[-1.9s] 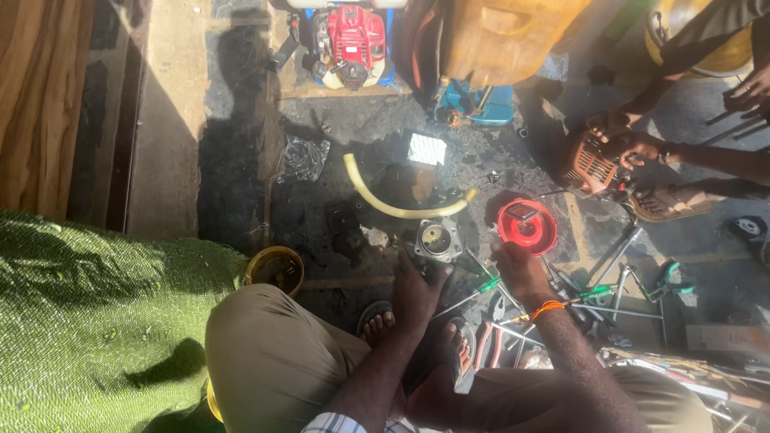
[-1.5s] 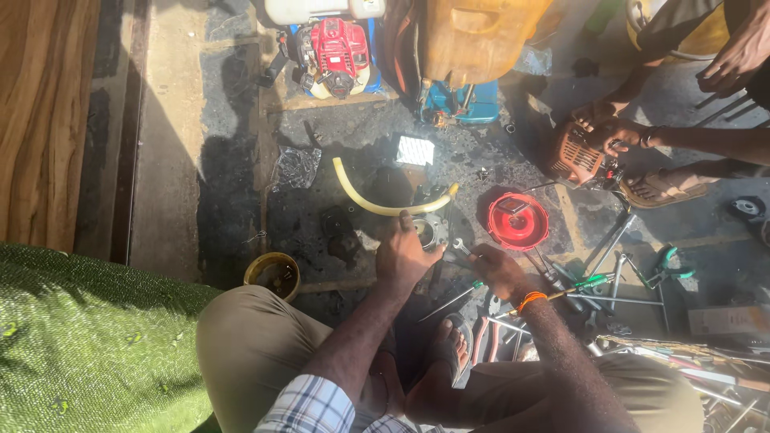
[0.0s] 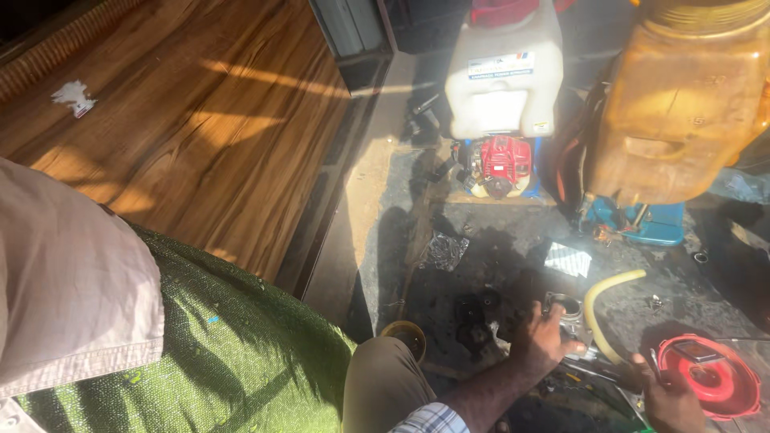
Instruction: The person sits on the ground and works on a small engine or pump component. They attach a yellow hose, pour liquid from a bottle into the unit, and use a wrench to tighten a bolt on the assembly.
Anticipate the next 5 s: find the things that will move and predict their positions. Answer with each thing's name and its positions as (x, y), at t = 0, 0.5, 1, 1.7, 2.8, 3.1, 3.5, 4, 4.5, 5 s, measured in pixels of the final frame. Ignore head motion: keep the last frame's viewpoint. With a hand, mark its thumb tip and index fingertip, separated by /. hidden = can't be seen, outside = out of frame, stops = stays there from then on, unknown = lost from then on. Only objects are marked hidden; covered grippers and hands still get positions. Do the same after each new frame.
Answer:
metal pump assembly with yellow hose: (563, 320) (576, 337) (589, 351) (582, 362) (587, 357) (590, 359) (593, 359) (591, 360) (592, 354) (592, 345)
small steel wrench: (653, 363) (660, 390) (621, 427) (629, 397) (628, 391) (631, 394) (634, 390) (628, 397) hidden hidden
left hand: (585, 345)/(560, 304) (597, 354)/(564, 319) (590, 377)/(605, 319) (597, 402)/(553, 326) (589, 396)/(539, 335) (590, 398)/(541, 341) (593, 403)/(547, 340) (594, 402)/(548, 340) (596, 397)/(546, 342) (600, 392)/(545, 345)
right hand: (639, 357)/(651, 363) (634, 390)/(637, 398) (603, 426)/outside (622, 404)/(618, 421) (626, 408)/(627, 401) (636, 402)/(635, 394) (634, 393)/(633, 392) (624, 394)/(633, 387) (618, 390)/(626, 388) (614, 385)/(629, 381)

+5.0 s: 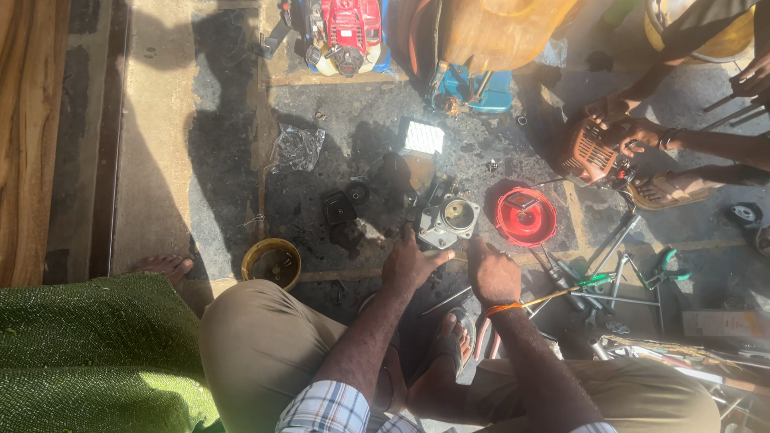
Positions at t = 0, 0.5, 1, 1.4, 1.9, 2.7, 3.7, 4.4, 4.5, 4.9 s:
metal pump assembly with yellow hose: (445, 219) (446, 216) (443, 216) (445, 222) (443, 222) (442, 224) (438, 229) stops
small steel wrench: hidden hidden hidden hidden (481, 250) (480, 258) (478, 258) (457, 259) (465, 259) (473, 248)
left hand: (452, 258)/(405, 227) (452, 255)/(406, 225) (446, 254)/(405, 225) (444, 257)/(404, 221) (426, 251)/(405, 212) (445, 252)/(410, 206) (451, 260)/(421, 203) (433, 258)/(425, 204) (437, 262)/(420, 202) (447, 264)/(425, 197)
right hand: (463, 250)/(474, 244) (470, 246)/(475, 240) (467, 248)/(469, 242) (471, 258)/(475, 256) (485, 238)/(485, 232) (489, 247)/(486, 239) (482, 244)/(479, 246) (459, 260)/(448, 264) (463, 263)/(456, 262) (477, 255)/(467, 256)

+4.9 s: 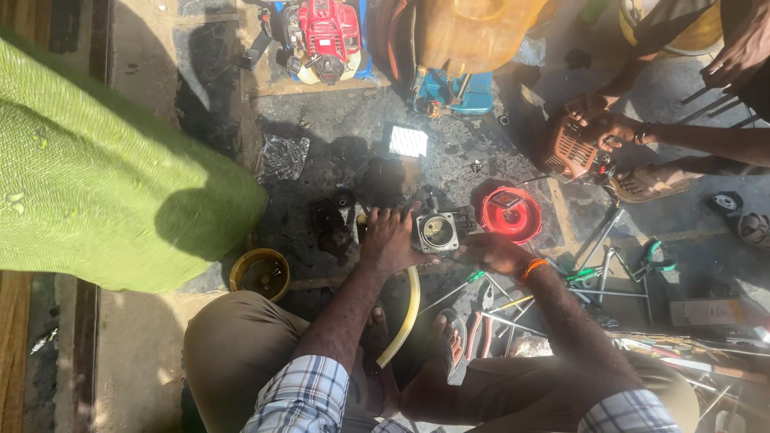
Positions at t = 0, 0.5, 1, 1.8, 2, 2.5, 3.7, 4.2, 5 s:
right hand: (468, 256)/(457, 257) (455, 273)/(451, 268) (454, 261)/(453, 273) (462, 252)/(455, 252) (467, 243)/(452, 239) (469, 250)/(462, 246) (452, 265)/(445, 264) (454, 280)/(454, 272) (468, 255)/(465, 249)

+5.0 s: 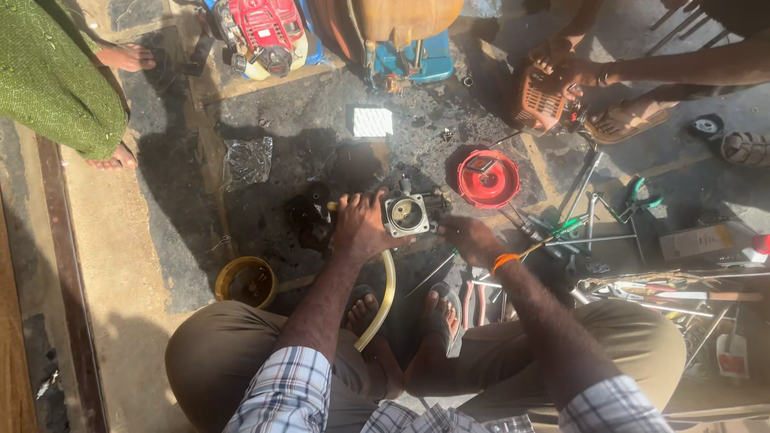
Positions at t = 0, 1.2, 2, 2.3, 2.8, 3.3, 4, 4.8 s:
metal pump assembly with yellow hose: (395, 215) (396, 219) (396, 225) (394, 218) (389, 216) (382, 209) stops
small steel wrench: (440, 226) (443, 228) (459, 202) hidden hidden hidden hidden hidden
left hand: (413, 244)/(377, 189) (415, 243)/(380, 192) (418, 252)/(377, 195) (418, 242)/(359, 201) (408, 257)/(362, 238) (409, 253)/(361, 234) (414, 255)/(364, 239) (412, 256)/(359, 234)
right hand: (441, 232)/(439, 226) (435, 245)/(434, 232) (479, 227)/(478, 214) (477, 248)/(480, 246) (411, 204)/(400, 185) (406, 201)/(405, 194) (410, 206)/(412, 197) (411, 202)/(401, 196)

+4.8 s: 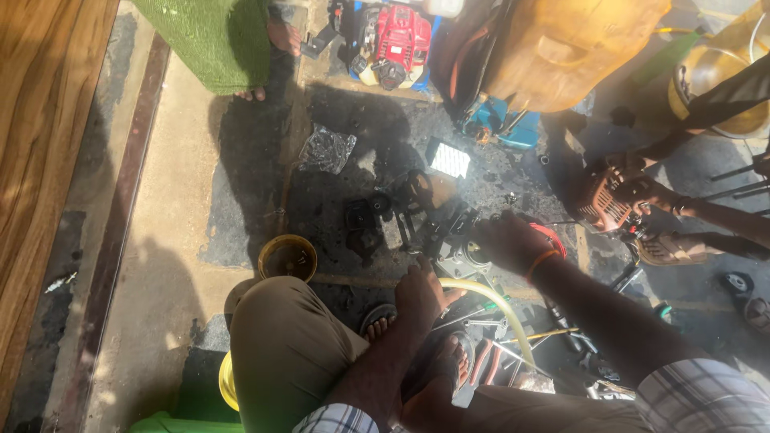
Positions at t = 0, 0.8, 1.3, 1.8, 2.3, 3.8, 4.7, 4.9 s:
metal pump assembly with yellow hose: (448, 238) (449, 240) (455, 250) (456, 243) (456, 243) (473, 256) (503, 261) (502, 271)
left hand: (463, 293)/(416, 254) (461, 300)/(415, 260) (468, 297)/(421, 260) (466, 299)/(419, 261) (465, 297)/(418, 260) (471, 288)/(441, 267) (496, 278)/(492, 261) (477, 271)/(485, 269)
right hand: (484, 242)/(476, 233) (482, 248)/(475, 241) (484, 254)/(487, 248) (489, 253)/(483, 249) (485, 245)/(483, 241) (456, 246)/(481, 222) outside (709, 251)/(683, 246)

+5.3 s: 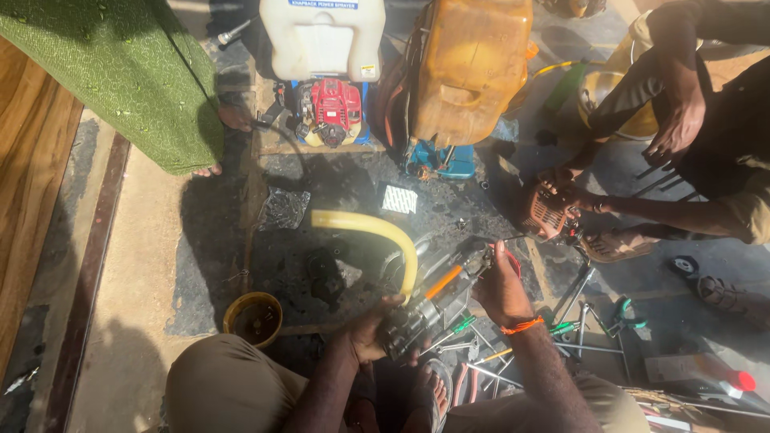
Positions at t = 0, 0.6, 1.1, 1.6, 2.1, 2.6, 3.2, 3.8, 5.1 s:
metal pump assembly with yellow hose: (431, 301) (413, 286) (409, 283) stops
oil bottle with red cap: (695, 372) (695, 372) (695, 372) (695, 372) (695, 372) (695, 372) (666, 369) (639, 366) (497, 386)
left hand: (397, 297)/(424, 318) (364, 252)/(378, 268) (371, 266)/(379, 279) (364, 269)/(356, 287) (335, 222)/(331, 230) unknown
right hand: (502, 247)/(476, 251) (475, 256)/(453, 253) (476, 263)/(458, 270) (461, 276)/(458, 268) (562, 274)/(559, 276) (734, 367)/(699, 372) (544, 346)/(560, 351) (604, 350)/(631, 350) (434, 412)/(411, 336)

